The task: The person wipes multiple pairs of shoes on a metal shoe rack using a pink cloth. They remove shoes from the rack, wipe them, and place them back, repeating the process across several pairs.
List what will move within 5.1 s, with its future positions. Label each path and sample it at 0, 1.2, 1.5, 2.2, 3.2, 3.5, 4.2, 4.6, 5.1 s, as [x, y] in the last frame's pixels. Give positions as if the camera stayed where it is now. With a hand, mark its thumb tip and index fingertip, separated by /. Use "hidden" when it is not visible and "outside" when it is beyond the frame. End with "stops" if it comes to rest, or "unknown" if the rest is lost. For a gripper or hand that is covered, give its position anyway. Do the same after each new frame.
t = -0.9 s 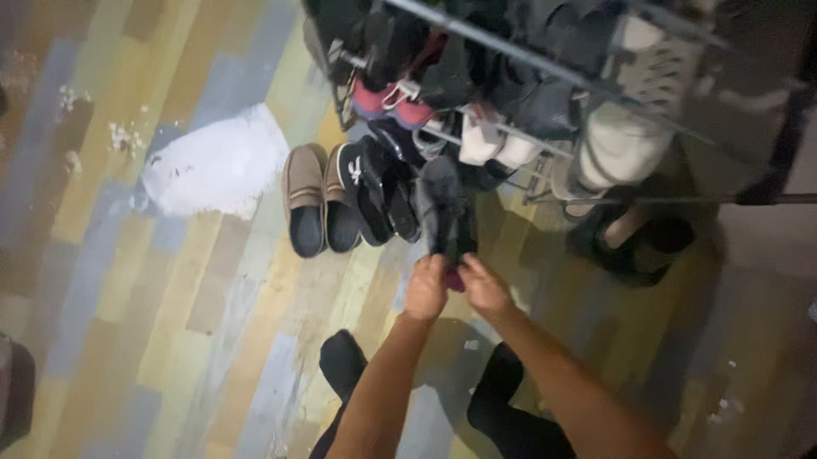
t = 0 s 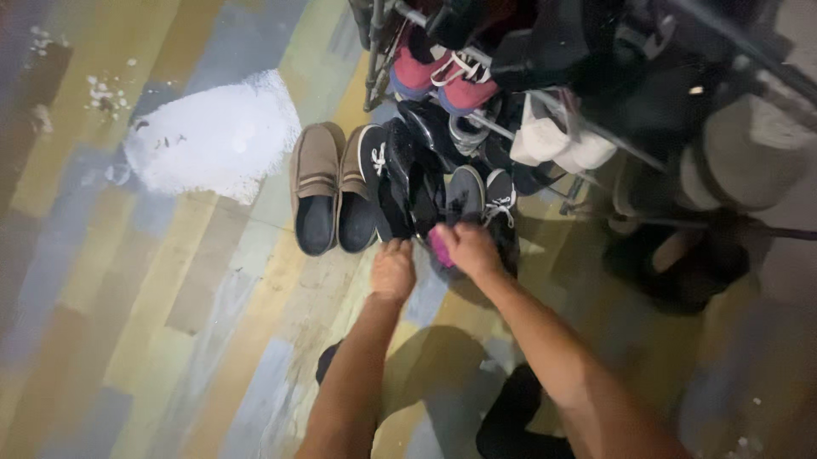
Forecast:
pink cloth: [440, 247] [440, 276] stops
black sandal: [435, 140] [435, 140] [444, 145] [445, 190] outside [628, 210] [584, 47] [592, 45] hidden
left hand: [404, 258]/[408, 246] [426, 237]/[425, 229] [442, 204]/[438, 194] [412, 218]/[409, 224] [627, 38]/[609, 19] [541, 40]/[517, 54] [523, 35]/outside [527, 15]/outside [523, 30]/outside
right hand: [442, 230]/[456, 240] [445, 216]/[441, 206] [460, 192]/[460, 177] [468, 196]/[472, 184] outside [651, 180]/[653, 209] [570, 56]/[616, 19] [556, 44]/[584, 43] [561, 42]/outside

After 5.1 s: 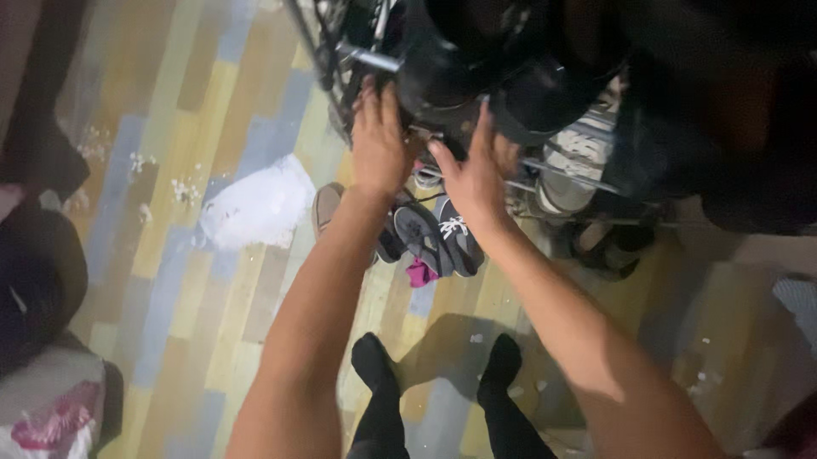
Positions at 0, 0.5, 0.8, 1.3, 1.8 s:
pink cloth: [421, 273] [428, 270] [430, 265] [432, 258] [432, 258]
tan loafer: [328, 208] [328, 208] [328, 208] [339, 220] [333, 226]
left hand: [418, 137]/[387, 80] [383, 285]/[375, 273] [395, 285]/[388, 278] [350, 254]/[341, 253] [340, 271]/[337, 265]
right hand: [433, 146]/[480, 106] [445, 272]/[442, 259] [412, 270]/[408, 248] [370, 246]/[373, 237] [352, 237]/[359, 234]

